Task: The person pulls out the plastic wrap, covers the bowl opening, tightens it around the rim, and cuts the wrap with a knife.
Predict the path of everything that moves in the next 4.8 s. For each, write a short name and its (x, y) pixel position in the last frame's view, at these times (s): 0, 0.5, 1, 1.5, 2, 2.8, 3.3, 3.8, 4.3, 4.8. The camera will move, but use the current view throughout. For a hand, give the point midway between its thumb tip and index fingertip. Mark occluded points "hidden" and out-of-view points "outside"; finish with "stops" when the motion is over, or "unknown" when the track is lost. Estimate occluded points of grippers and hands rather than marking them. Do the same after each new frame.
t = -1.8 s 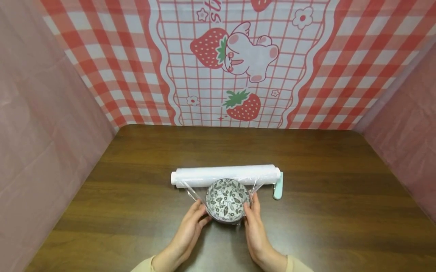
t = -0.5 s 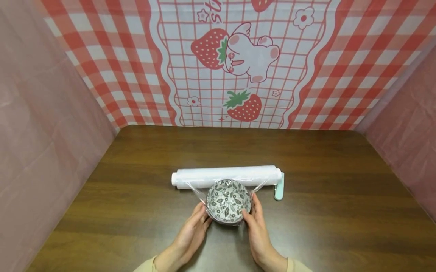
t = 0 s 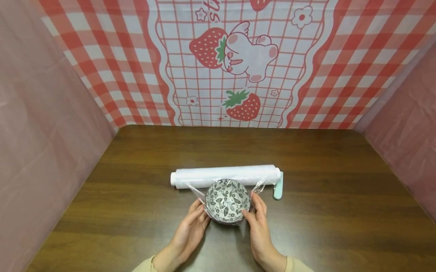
right hand: (252, 199) (250, 200) (250, 200) (251, 199) (253, 199) (249, 198) (249, 198) (248, 198) (251, 197) (261, 200)

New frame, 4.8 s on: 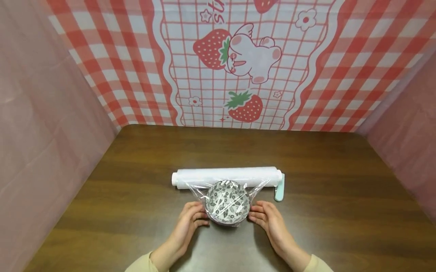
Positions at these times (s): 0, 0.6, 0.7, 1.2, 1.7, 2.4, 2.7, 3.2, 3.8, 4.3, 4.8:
mint green folding knife: (279, 188) (279, 188) (279, 188) (281, 188) (283, 187) (290, 164) (273, 161) (247, 158) (241, 160) stops
left hand: (206, 204) (216, 196) (221, 192) (238, 181) (246, 177) (248, 176) (251, 172) (244, 165) (240, 167) (238, 167) (232, 163)
right hand: (263, 201) (279, 194) (281, 192) (284, 192) (289, 191) (289, 173) (272, 171) (245, 171) (240, 166) stops

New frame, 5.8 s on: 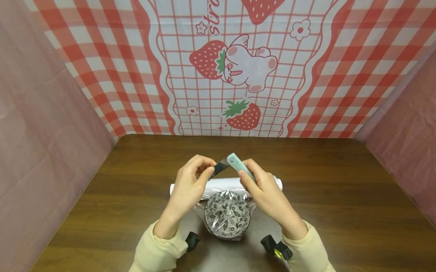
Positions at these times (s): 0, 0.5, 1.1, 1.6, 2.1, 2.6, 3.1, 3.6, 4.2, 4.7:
mint green folding knife: (234, 162) (234, 165) (230, 176) (229, 180) (229, 182) (229, 180) (234, 176) (223, 177) (212, 175) (201, 179)
left hand: (219, 166) (218, 166) (215, 167) (216, 171) (217, 171) (217, 172) (191, 178) (191, 204) (194, 199) (195, 201)
right hand: (241, 172) (241, 173) (238, 183) (239, 187) (240, 190) (237, 184) (243, 180) (232, 180) (222, 176) (210, 180)

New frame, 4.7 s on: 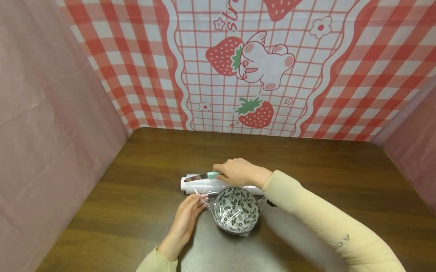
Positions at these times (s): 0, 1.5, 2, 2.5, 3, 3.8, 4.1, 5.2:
mint green folding knife: (213, 175) (209, 179) (210, 178) (210, 177) (210, 183) (223, 182) (228, 181) (244, 182)
right hand: (221, 176) (217, 178) (219, 178) (218, 178) (215, 181) (233, 182) (238, 181) (253, 183)

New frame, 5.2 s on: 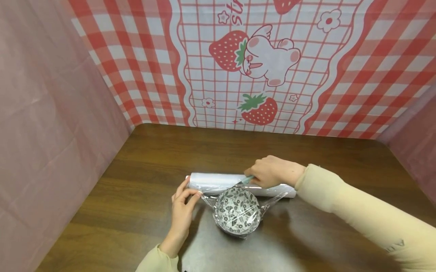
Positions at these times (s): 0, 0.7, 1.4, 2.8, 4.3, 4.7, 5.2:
mint green folding knife: (247, 180) (258, 181) (276, 183) (308, 187) (354, 193) (355, 202) (339, 201)
left hand: (206, 193) (206, 193) (206, 193) (206, 194) (207, 193) (204, 189) (201, 184)
right hand: (256, 181) (268, 182) (285, 183) (316, 187) (355, 194) (351, 197) (342, 203)

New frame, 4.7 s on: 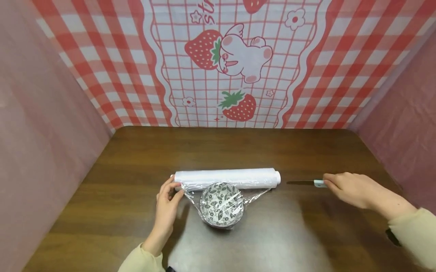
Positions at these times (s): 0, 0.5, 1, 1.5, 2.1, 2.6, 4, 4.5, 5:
mint green folding knife: (318, 184) (306, 184) (297, 194) (295, 198) (292, 196) stops
left hand: (187, 187) (184, 181) (179, 178) (181, 180) (179, 179) (210, 182) (218, 182) (217, 183) (213, 182)
right hand: (324, 183) (317, 189) (308, 198) (304, 203) (291, 189) (254, 182) (229, 179) (232, 179) (233, 179)

